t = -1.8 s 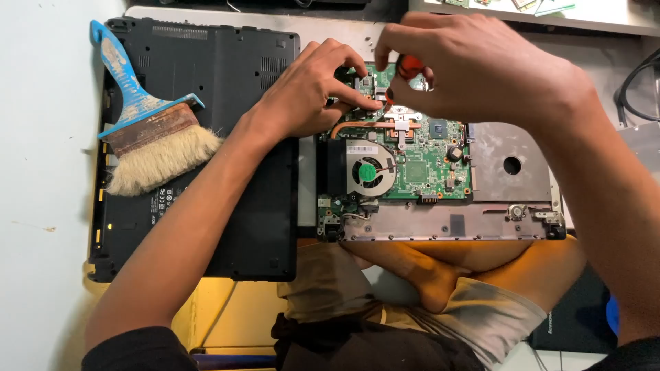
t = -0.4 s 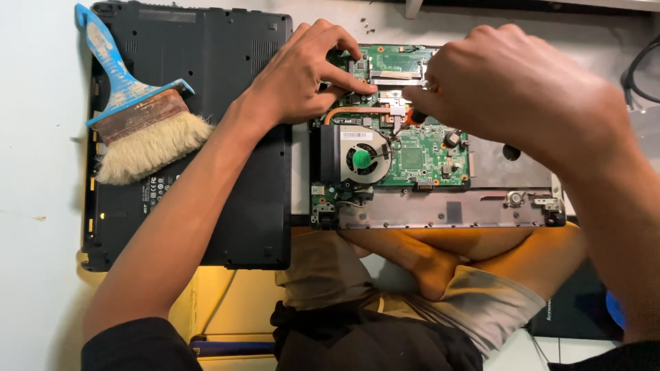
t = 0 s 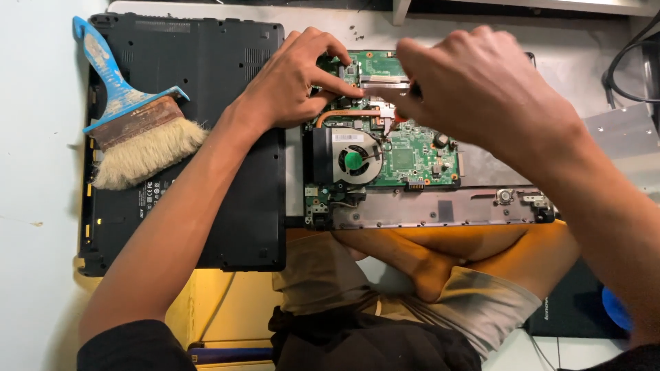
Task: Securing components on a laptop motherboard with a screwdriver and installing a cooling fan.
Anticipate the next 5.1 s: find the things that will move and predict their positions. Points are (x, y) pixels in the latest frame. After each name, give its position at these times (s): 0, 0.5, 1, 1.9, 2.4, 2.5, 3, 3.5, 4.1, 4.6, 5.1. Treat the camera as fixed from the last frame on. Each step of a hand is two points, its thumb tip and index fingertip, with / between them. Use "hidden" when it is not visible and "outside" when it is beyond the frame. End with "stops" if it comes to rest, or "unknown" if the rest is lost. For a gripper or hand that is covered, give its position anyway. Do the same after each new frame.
orange and black screwdriver: (406, 106) (407, 101) (414, 99) (413, 96) (417, 98) (418, 93) (412, 93) (444, 63) (442, 93) (384, 77) (389, 82)
left hand: (323, 86)/(361, 92) (326, 85)/(362, 93) (329, 89)/(362, 92) (329, 87)/(362, 93) (328, 87)/(363, 92) (326, 86)/(363, 92) (325, 89)/(363, 92) (331, 89)/(364, 93) (330, 89)/(364, 91) (339, 86)/(360, 91) (331, 91)/(362, 91)
right hand: (368, 95)/(432, 81) (408, 119)/(404, 101) (405, 109)/(405, 87) (409, 121)/(394, 84) (403, 104)/(408, 90) (390, 107)/(408, 80) (394, 124)/(398, 90) (414, 77)/(435, 47) (410, 103)/(437, 85) (362, 84)/(382, 64) (367, 92)/(383, 71)

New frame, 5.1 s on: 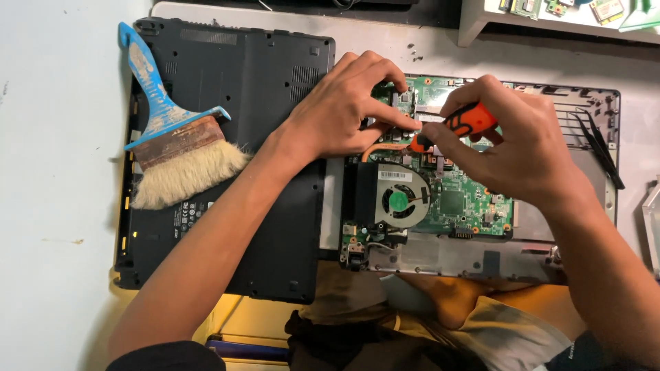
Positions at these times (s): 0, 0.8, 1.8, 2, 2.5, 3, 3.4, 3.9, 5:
orange and black screwdriver: (454, 127) (473, 134) (452, 137) (396, 145) (383, 152) (384, 145) (369, 142) hidden (373, 131)
left hand: (381, 120)/(419, 127) (383, 125)/(420, 125) (389, 119)/(419, 129) (392, 134)/(386, 136) (383, 125)/(387, 126) (380, 124)/(394, 120) (386, 128)/(391, 113) (389, 121)/(385, 101) (390, 122)/(386, 101)
right hand: (426, 133)/(449, 114) (453, 134)/(471, 124) (430, 145)/(454, 123) (373, 151)/(396, 133) (357, 162)/(382, 150) (358, 163)/(374, 135) (340, 147)/(386, 142) (360, 130)/(392, 131) (350, 126)/(391, 126)

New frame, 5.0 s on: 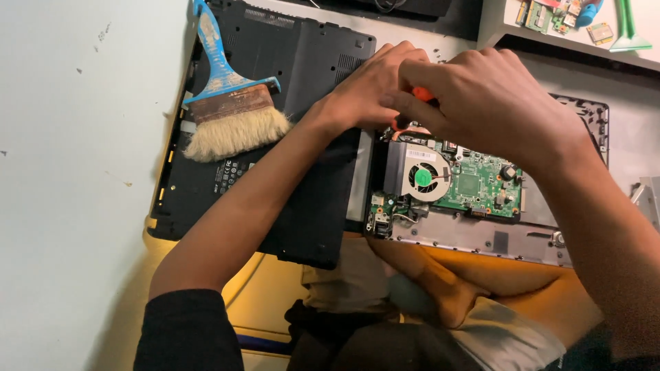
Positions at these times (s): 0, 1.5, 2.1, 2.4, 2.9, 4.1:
orange and black screwdriver: (415, 103) (409, 101) (402, 107) (410, 99) (404, 105) (493, 77)
left hand: (420, 108)/(419, 88) (404, 83)/(425, 80) (405, 79)/(423, 78) (408, 78)/(424, 78) (412, 85)/(422, 69) (423, 71)/(435, 85)
right hand: (397, 95)/(430, 101) (403, 115)/(404, 100) (401, 124)/(391, 94) (385, 125)/(403, 86) (403, 121)/(397, 97) (488, 70)/(499, 60)

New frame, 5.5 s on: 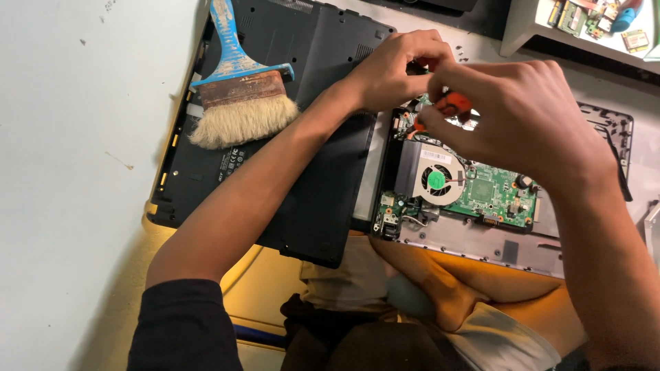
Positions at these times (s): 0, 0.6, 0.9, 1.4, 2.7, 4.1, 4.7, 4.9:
orange and black screwdriver: (441, 110) (437, 94) (444, 94) (469, 96) (565, 60) (518, 155) (544, 171) (544, 159)
left hand: (443, 81)/(448, 82) (437, 89)/(438, 74) (440, 82)/(436, 82) (436, 81)/(451, 82) (459, 74)/(459, 75) (412, 226)/(449, 146) (416, 222)/(450, 147) (436, 222)/(455, 143)
right hand: (429, 105)/(446, 101) (403, 115)/(442, 75) (417, 117)/(437, 75) (446, 105)/(460, 90) (557, 44)/(578, 46) (513, 137)/(522, 130) (536, 153)/(543, 150) (546, 141)/(552, 136)

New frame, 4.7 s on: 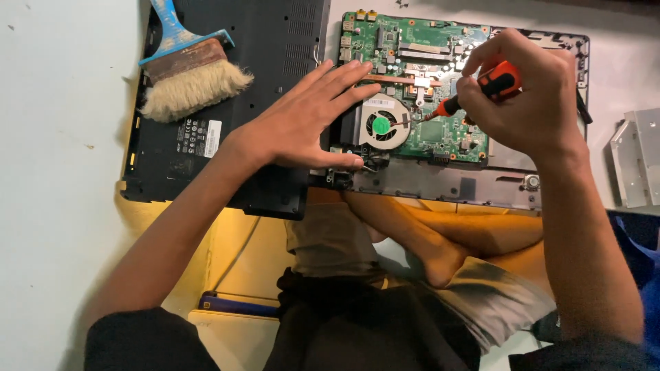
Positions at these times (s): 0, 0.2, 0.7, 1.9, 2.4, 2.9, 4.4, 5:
orange and black screwdriver: (474, 95) (482, 84) (521, 74) (416, 106) (421, 96) (438, 78) (484, 91) (484, 91)
black tweezers: (583, 106) (583, 106) (583, 106) (583, 106) (583, 106) (583, 106) (535, 110) (460, 112)
left hand: (363, 165)/(383, 87) (382, 163)/(389, 83) (386, 149)/(389, 92) (371, 148)/(382, 92) stops
right hand: (464, 78)/(470, 74) (474, 66)/(479, 59) (502, 60)/(522, 45) (437, 119)/(427, 111) (420, 125)/(411, 105) (418, 115)/(429, 110) (575, 113)/(551, 79) (470, 112)/(479, 104)

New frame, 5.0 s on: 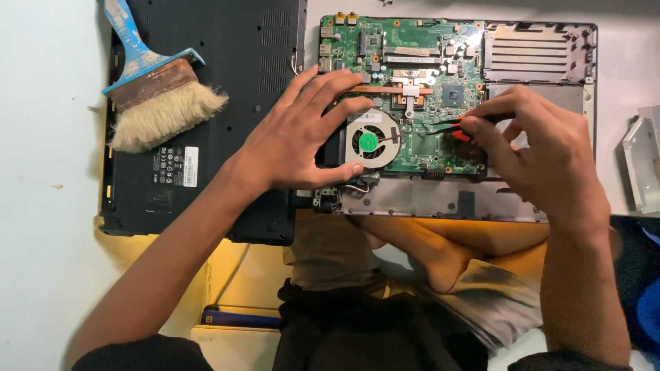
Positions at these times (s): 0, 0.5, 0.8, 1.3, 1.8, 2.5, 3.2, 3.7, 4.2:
black tweezers: (454, 126) (465, 124) (461, 125) (468, 124) (462, 122) stops
right hand: (465, 125)/(475, 117) (429, 137)/(436, 119) (427, 138)/(434, 124) (429, 135)/(437, 125) (426, 137)/(430, 126) (424, 138)/(429, 124) stops

